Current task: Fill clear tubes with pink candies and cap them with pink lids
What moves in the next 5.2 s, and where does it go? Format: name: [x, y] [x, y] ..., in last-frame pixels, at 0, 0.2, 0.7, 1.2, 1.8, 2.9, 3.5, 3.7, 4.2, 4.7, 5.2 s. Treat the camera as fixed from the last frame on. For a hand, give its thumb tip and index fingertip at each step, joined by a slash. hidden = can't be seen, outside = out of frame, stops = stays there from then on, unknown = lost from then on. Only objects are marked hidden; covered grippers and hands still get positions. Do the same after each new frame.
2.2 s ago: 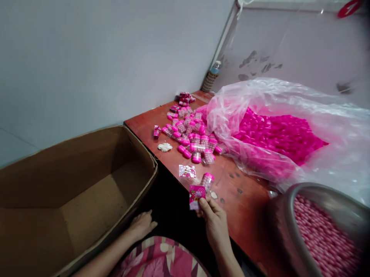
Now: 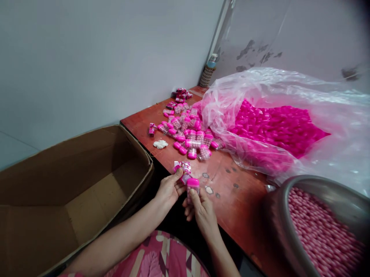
pink printed label sleeve: [183, 175] [185, 172] [188, 172] [190, 178] [172, 174] [130, 188] stops
clear candy tube with pink lid: [193, 188] [192, 187] [191, 183] [191, 182] [173, 175] [130, 188] stops
pink printed label sleeve: [184, 166] [184, 166] [184, 166] [184, 166] [184, 166] [187, 181] [181, 179] [175, 177] [171, 174] [182, 164] [187, 163]
clear candy tube with pink lid: [205, 153] [205, 153] [205, 153] [205, 153] [205, 153] [205, 153] [205, 153] [205, 153] [205, 150] [197, 180] [192, 180]
pink printed label sleeve: hidden hidden hidden hidden hidden [193, 175] [184, 176] [187, 175] stops
left hand: [182, 170]/[183, 172] [185, 170]/[185, 174] [194, 180]/[191, 185] [195, 185]/[194, 192] [175, 183]/[175, 185] [187, 177]/[187, 172] [183, 175]/[182, 179] [176, 172]/[177, 177] [173, 170]/[170, 175] [179, 160]/[181, 162] [189, 163]/[187, 169]
right hand: [191, 189]/[189, 194] [190, 190]/[188, 194] [189, 192]/[189, 196] [190, 192]/[188, 196] [187, 194]/[189, 195] [193, 176]/[194, 170] [188, 173]/[190, 173] [191, 170]/[192, 167] [205, 152]/[210, 153] [199, 182]/[196, 188] [194, 183]/[191, 186]

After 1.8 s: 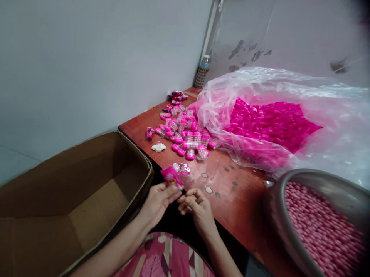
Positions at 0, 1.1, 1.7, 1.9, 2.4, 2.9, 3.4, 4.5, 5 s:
pink printed label sleeve: [172, 176] [131, 193] stops
clear candy tube with pink lid: [173, 178] [131, 193] stops
pink printed label sleeve: [182, 168] [185, 183] [180, 181] [175, 179] [170, 176] [181, 166] [185, 165] [189, 169] [169, 169]
clear candy tube with pink lid: [202, 154] [202, 154] [202, 154] [202, 154] [203, 150] [196, 181] [191, 181] [190, 176] [171, 171]
pink printed label sleeve: hidden [189, 177] [182, 177] [186, 177] stops
left hand: [173, 186]/[174, 187] [185, 178]/[186, 174] [182, 177]/[181, 181] [174, 174]/[176, 179] [172, 173]/[169, 178] [178, 163]/[179, 164] [186, 165]/[185, 171] [193, 178]/[191, 186] [171, 177]/[174, 180]
right hand: [186, 195]/[189, 196] [191, 177]/[192, 171] [186, 174]/[189, 174] [189, 171]/[191, 168] [202, 153]/[208, 153] [198, 183]/[195, 189] [193, 184]/[190, 187] [194, 184]/[189, 190] [189, 184]/[191, 184]

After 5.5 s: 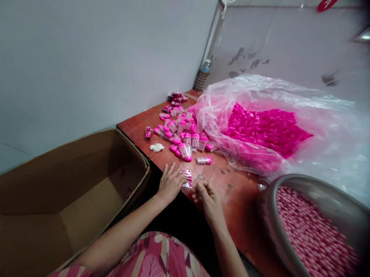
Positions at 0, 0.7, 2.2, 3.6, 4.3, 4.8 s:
pink printed label sleeve: [150, 170] [124, 172] stops
clear candy tube with pink lid: [150, 172] [124, 172] stops
pink printed label sleeve: [186, 178] [186, 182] [179, 170] [184, 173] [102, 192] [102, 192]
clear candy tube with pink lid: [203, 161] [203, 161] [188, 188] [186, 183] [102, 192] [102, 192]
left hand: [187, 180]/[189, 172] [189, 179]/[188, 184] [177, 169]/[177, 169] [189, 181]/[189, 184] [162, 157]/[162, 153] [152, 134]/[150, 131]
right hand: [199, 183]/[197, 187] [195, 167]/[196, 165] [192, 191]/[189, 188] [190, 189]/[191, 185] [184, 187]/[183, 188] [191, 187]/[190, 188]

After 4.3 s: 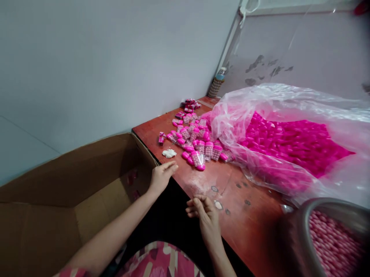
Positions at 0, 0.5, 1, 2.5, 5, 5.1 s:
bundle of pink label sleeves: [161, 138] [162, 134] [197, 185] [191, 230] hidden hidden
left hand: [175, 163]/[175, 160] [166, 139]/[163, 137] [205, 195]/[200, 188] [198, 248]/[200, 202] [179, 195]/[181, 208] unknown
right hand: [197, 198]/[195, 199] [205, 198]/[202, 200] [204, 192]/[199, 188] [199, 219]/[197, 210] [176, 212]/[178, 216] [173, 208]/[178, 211]

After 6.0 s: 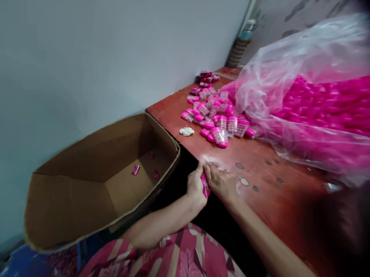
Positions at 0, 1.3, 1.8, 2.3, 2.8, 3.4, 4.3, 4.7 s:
bundle of pink label sleeves: hidden [243, 167] [232, 163] [232, 163] [241, 162] [236, 159] stops
pink printed label sleeve: hidden hidden hidden hidden [242, 160] [213, 162] [211, 158] [214, 161]
clear candy tube with pink lid: hidden hidden hidden hidden hidden hidden [232, 153] [238, 158]
right hand: [201, 171]/[205, 178] [238, 170]/[236, 170] [228, 178]/[222, 179] [248, 179]/[241, 180] [249, 168]/[250, 163] [215, 138]/[218, 139] [216, 154]/[222, 158] [220, 157]/[228, 163]

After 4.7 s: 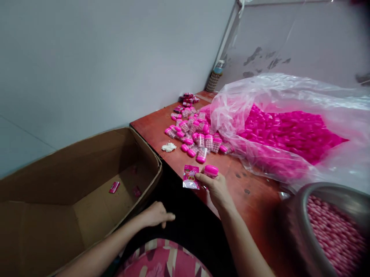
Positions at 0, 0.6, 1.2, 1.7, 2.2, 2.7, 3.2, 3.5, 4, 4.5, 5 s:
pink printed label sleeve: [191, 177] [183, 182] [191, 184] [193, 182] [185, 175] [188, 176] [191, 176] [196, 175] [197, 177] [199, 178] [197, 180]
clear candy tube with pink lid: [210, 174] [204, 180] [209, 185] [212, 185] [209, 194] [199, 196] [197, 194] [198, 194] [200, 194] [200, 190] [198, 189]
right hand: [196, 173]/[203, 178] [199, 183]/[198, 179] [199, 189]/[203, 187] [200, 186]/[205, 187] [203, 199]/[200, 195] [195, 202]/[195, 199] [194, 198]/[192, 198] [195, 199]/[193, 199] [198, 198]/[193, 200] stops

